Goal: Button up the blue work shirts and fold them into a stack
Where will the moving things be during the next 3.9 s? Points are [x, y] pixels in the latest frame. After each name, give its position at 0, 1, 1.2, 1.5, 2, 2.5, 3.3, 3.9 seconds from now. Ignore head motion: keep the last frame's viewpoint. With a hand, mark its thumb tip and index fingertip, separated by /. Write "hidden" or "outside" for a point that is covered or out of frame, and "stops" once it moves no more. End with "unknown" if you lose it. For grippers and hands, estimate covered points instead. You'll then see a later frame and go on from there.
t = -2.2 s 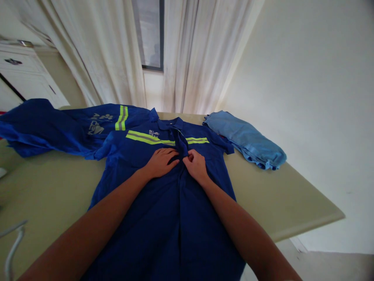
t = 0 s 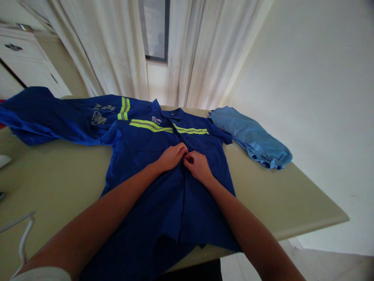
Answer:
dark blue work shirt with reflective stripes: [178, 169] [171, 163] [170, 161] [168, 162] stops
left hand: [186, 148]/[186, 154] [176, 143]/[174, 146] [174, 143]/[170, 147] [174, 155]/[173, 158] [177, 164]/[180, 166] [176, 162]/[182, 165] [178, 167]/[179, 167] [177, 169]/[179, 168]
right hand: [185, 160]/[184, 160] [186, 171]/[182, 168] [191, 169]/[187, 167] [177, 171]/[182, 168] [172, 176]/[182, 171] [182, 172]/[182, 171] [182, 168]/[183, 169] [182, 168]/[183, 169]

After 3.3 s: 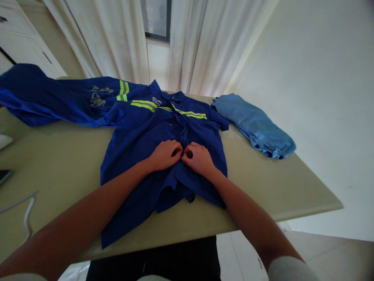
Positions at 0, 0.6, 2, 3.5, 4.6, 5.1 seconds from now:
dark blue work shirt with reflective stripes: [169, 148] [169, 148] [170, 148] [171, 148] [169, 150] [168, 157]
right hand: [184, 154]/[185, 156] [185, 155]/[185, 156] [185, 154]/[185, 155] [185, 154]/[185, 155] [193, 143]/[193, 147] [235, 194]/[227, 191]

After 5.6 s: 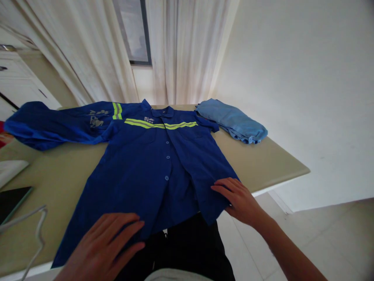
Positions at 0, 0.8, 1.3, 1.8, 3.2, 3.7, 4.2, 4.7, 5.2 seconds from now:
dark blue work shirt with reflective stripes: [165, 165] [169, 167] [171, 166] [166, 165] [173, 162] [169, 159] [164, 159] [167, 165] [167, 167]
left hand: [150, 238]/[156, 227] [232, 192]/[225, 180] [235, 185]/[230, 171] [158, 222]/[166, 207] [187, 134]/[184, 129] [164, 121]/[160, 122] [159, 168]/[162, 152] [172, 196]/[175, 174] [173, 204]/[177, 185]
right hand: [221, 198]/[212, 187] [286, 113]/[280, 121] [274, 139]/[266, 145] [207, 198]/[194, 186] [190, 219]/[184, 211] unknown

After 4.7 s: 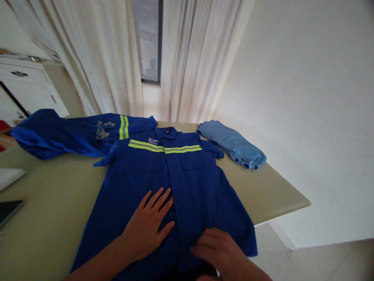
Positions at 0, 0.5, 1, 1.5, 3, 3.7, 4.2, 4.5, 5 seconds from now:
left hand: [171, 222]/[177, 197] [173, 233]/[178, 210] [169, 153]/[170, 152] [173, 159]/[171, 159] [170, 160]/[171, 158] stops
right hand: [192, 268]/[190, 254] [170, 158]/[170, 156] [181, 148]/[181, 149] [183, 145]/[185, 145] [174, 159]/[176, 159] [174, 161]/[172, 160] stops

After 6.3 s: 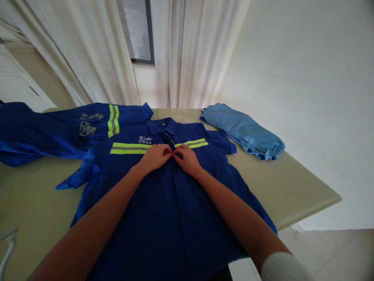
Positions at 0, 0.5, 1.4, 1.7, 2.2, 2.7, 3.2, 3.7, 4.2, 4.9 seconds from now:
dark blue work shirt with reflective stripes: [175, 187] [175, 187] [175, 186] [176, 187] [170, 178] [171, 181] stops
left hand: [172, 153]/[172, 155] [169, 153]/[171, 153] [171, 156]/[172, 154] [172, 154]/[171, 154] [167, 139]/[166, 141] [169, 161]/[170, 160] [170, 163]/[172, 162] [169, 164]/[170, 163] [170, 163]/[171, 163] [170, 162]/[172, 160]
right hand: [174, 155]/[172, 155] [174, 156]/[172, 155] [173, 153]/[174, 154] [175, 151]/[174, 151] [167, 173]/[172, 162] [176, 164]/[176, 162] [177, 160]/[175, 159] [176, 163]/[173, 163] stops

